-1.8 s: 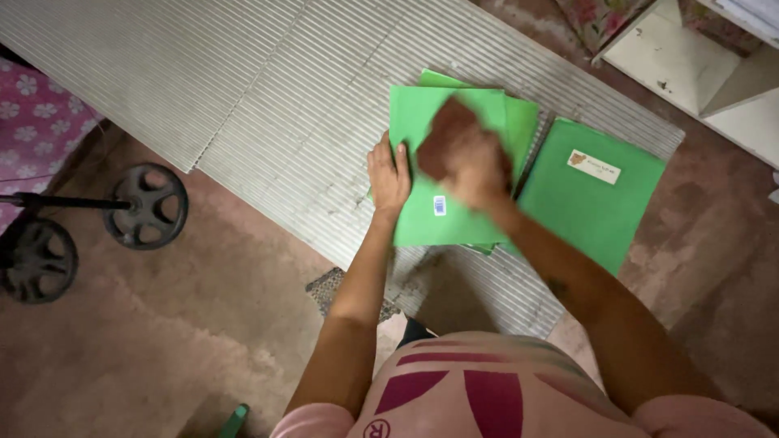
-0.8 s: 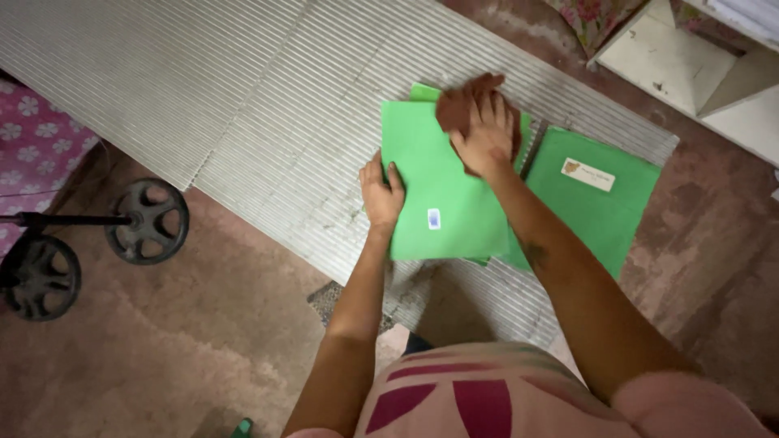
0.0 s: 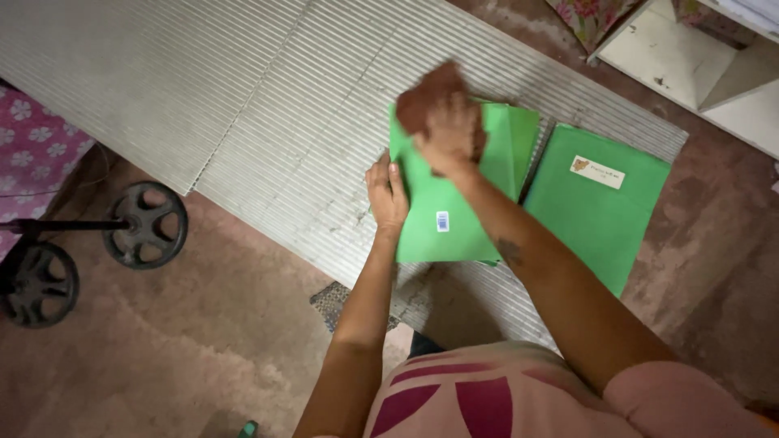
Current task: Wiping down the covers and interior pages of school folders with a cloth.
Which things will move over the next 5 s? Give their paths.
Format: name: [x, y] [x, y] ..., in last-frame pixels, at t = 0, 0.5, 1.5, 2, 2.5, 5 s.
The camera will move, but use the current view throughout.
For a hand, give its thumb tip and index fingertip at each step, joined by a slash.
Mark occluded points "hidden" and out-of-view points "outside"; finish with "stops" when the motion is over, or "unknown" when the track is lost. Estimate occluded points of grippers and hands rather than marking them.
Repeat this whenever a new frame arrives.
brown cloth: [441, 112] [491, 132] [477, 190] [578, 225] [634, 259] [484, 121]
green folder with bear label: [452, 183] [457, 184] [503, 179] [538, 209] [564, 229] [579, 223]
left hand: [393, 165]/[392, 150] [405, 164]/[395, 151] [482, 229]/[484, 214] [517, 206]/[518, 200] [511, 219]/[503, 201] [394, 206]/[382, 186]
right hand: [418, 134]/[432, 107] [465, 162]/[484, 129] [464, 202]/[472, 165] [566, 233]/[572, 204] [637, 264]/[634, 249] [463, 140]/[475, 131]

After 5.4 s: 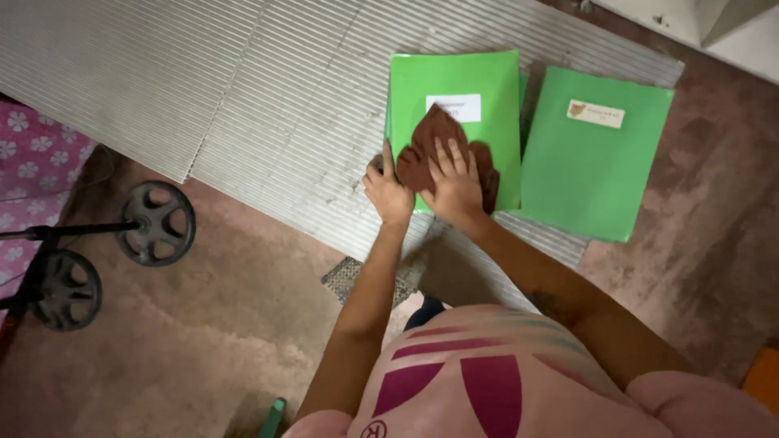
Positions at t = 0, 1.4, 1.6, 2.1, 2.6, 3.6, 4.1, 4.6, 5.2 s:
brown cloth: [443, 156] [448, 169] [482, 116] [455, 98] [487, 116] [558, 153] [478, 120] [480, 73] [482, 77]
lime green Grammar folder: [454, 131] [424, 126] [420, 124] [413, 119] [474, 116] [475, 120] [465, 121] [437, 116] [436, 110]
left hand: [407, 167]/[386, 142] [423, 193]/[417, 190] [423, 190]/[418, 204] [418, 193]/[410, 188] [418, 192]/[402, 164] [451, 183]/[452, 152] [412, 167]/[416, 167] [397, 183]/[409, 204] [397, 186]/[409, 209]
right hand: [422, 190]/[430, 156] [430, 198]/[426, 164] [466, 133]/[474, 111] [434, 120]/[443, 88] [448, 169]/[453, 137] [571, 141]/[563, 133] [477, 150]/[481, 140] [448, 93]/[470, 59] [447, 103]/[466, 86]

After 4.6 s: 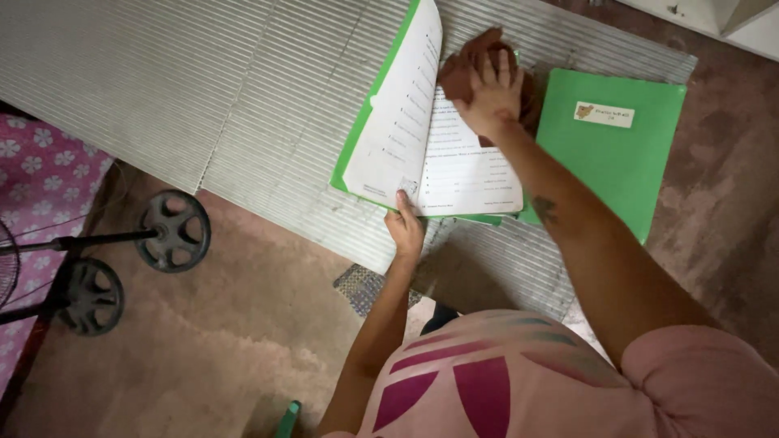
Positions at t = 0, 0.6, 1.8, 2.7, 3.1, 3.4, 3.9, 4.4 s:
brown cloth: [483, 80] [483, 85] [520, 233] [582, 221] [585, 203] [541, 154] [462, 190] [453, 166]
lime green Grammar folder: [432, 131] [432, 130] [461, 148] [460, 144] [466, 150] [430, 157] [433, 157] [423, 151]
left hand: [401, 196]/[414, 216] [400, 199]/[413, 221] [454, 219]/[446, 189] [459, 216]/[451, 185] [439, 202]/[440, 189] [391, 209]/[399, 209] [419, 218]/[405, 206] [407, 211]/[394, 203]
right hand: [452, 102]/[473, 66] [449, 113]/[468, 95] [527, 240]/[525, 218] [593, 213]/[583, 206] [609, 195]/[585, 188] [563, 160]/[561, 155] [442, 228]/[443, 192] [437, 172]/[441, 140]

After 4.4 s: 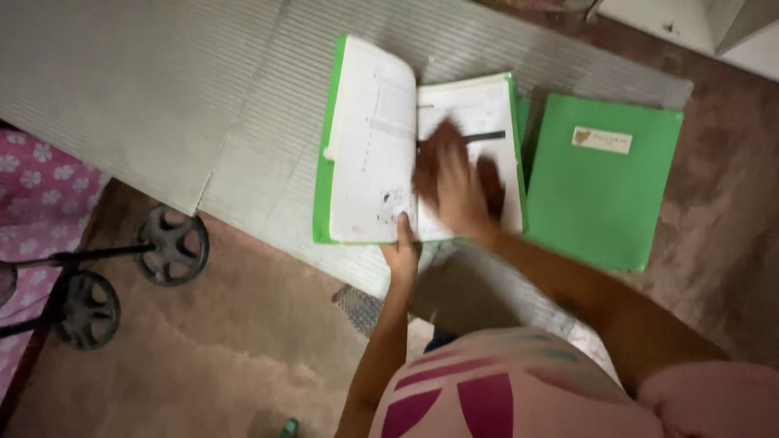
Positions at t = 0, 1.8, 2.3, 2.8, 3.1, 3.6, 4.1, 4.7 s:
brown cloth: [450, 170] [563, 200] [561, 208] [553, 220] [515, 177] [471, 91] [452, 160] [454, 188]
lime green Grammar folder: [420, 156] [448, 151] [444, 144] [446, 154] [403, 158] [411, 139] [418, 133] [424, 136]
left hand: [406, 216]/[393, 208] [454, 226]/[428, 187] [445, 216]/[430, 187] [424, 208]/[424, 194] [370, 210]/[377, 208] [386, 207]/[398, 219] stops
right hand: [435, 176]/[437, 145] [578, 199]/[576, 192] [567, 200]/[569, 197] [567, 215]/[558, 212] [513, 182]/[512, 173] [446, 121]/[460, 88] [444, 192]/[444, 145] [440, 217]/[438, 182]

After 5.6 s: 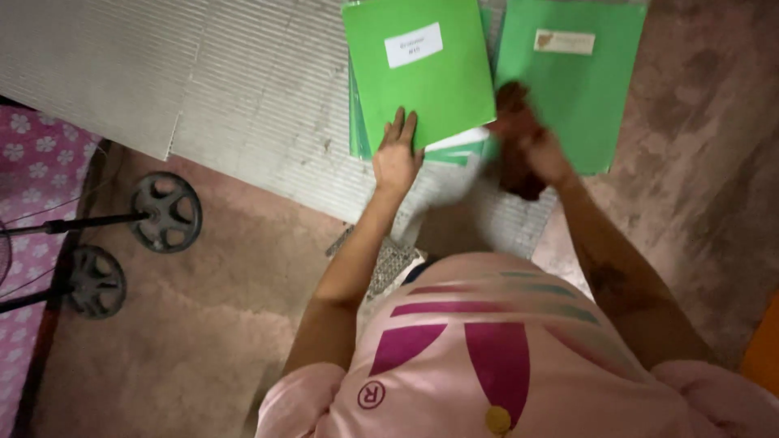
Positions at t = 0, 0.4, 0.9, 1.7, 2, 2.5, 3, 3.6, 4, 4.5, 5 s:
brown cloth: [516, 136] [554, 113] [546, 117] [465, 95] [425, 110] [405, 124] [394, 28] [419, 128] [426, 114] [460, 92] [502, 84]
lime green Grammar folder: [419, 71] [432, 59] [430, 61] [400, 59] [391, 76] [378, 97] [377, 84] [395, 75] [397, 78] [407, 78] [423, 76]
left hand: [419, 149]/[412, 112] [449, 136]/[426, 101] [439, 130]/[425, 102] [375, 132]/[380, 132] [367, 153]/[377, 155] [349, 165]/[356, 162] [349, 157]/[359, 156] [359, 142]/[372, 149] [362, 149]/[375, 159] [370, 152]/[383, 170] [383, 145]/[389, 149]
right hand: [519, 139]/[529, 130] [567, 107]/[565, 100] [556, 111]/[555, 104] [457, 119]/[470, 102] [410, 137]/[400, 100] [377, 143]/[385, 110] [372, 44]/[374, 3] [408, 147]/[407, 116] [411, 138]/[418, 107] [422, 91]/[447, 64] [487, 90]/[500, 75]

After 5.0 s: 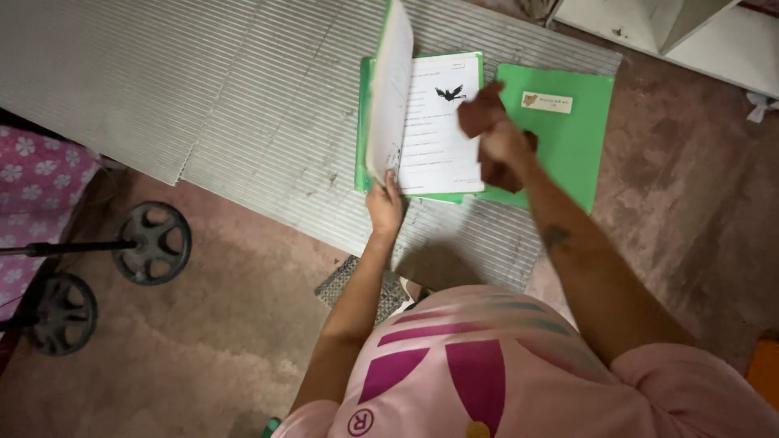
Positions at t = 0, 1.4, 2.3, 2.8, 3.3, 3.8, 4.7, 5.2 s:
brown cloth: [491, 129] [377, 117] [457, 88] [482, 115] [458, 101] [404, 91] [450, 151] [564, 78]
lime green Grammar folder: [422, 119] [428, 140] [428, 140] [428, 140] [428, 140] [428, 140] [457, 131] [485, 99]
left hand: [390, 177]/[394, 181] [374, 161]/[365, 144] [378, 164]/[369, 144] [378, 168]/[370, 149] [380, 167]/[370, 147] [373, 168]/[365, 148] [439, 175]/[424, 156] [426, 139]/[417, 140]
right hand: [478, 133]/[488, 122] [370, 133]/[368, 103] [439, 101]/[452, 83] [458, 133]/[479, 110] [433, 126]/[446, 94] [388, 117]/[393, 88] [433, 137]/[447, 147] [506, 99]/[518, 85]

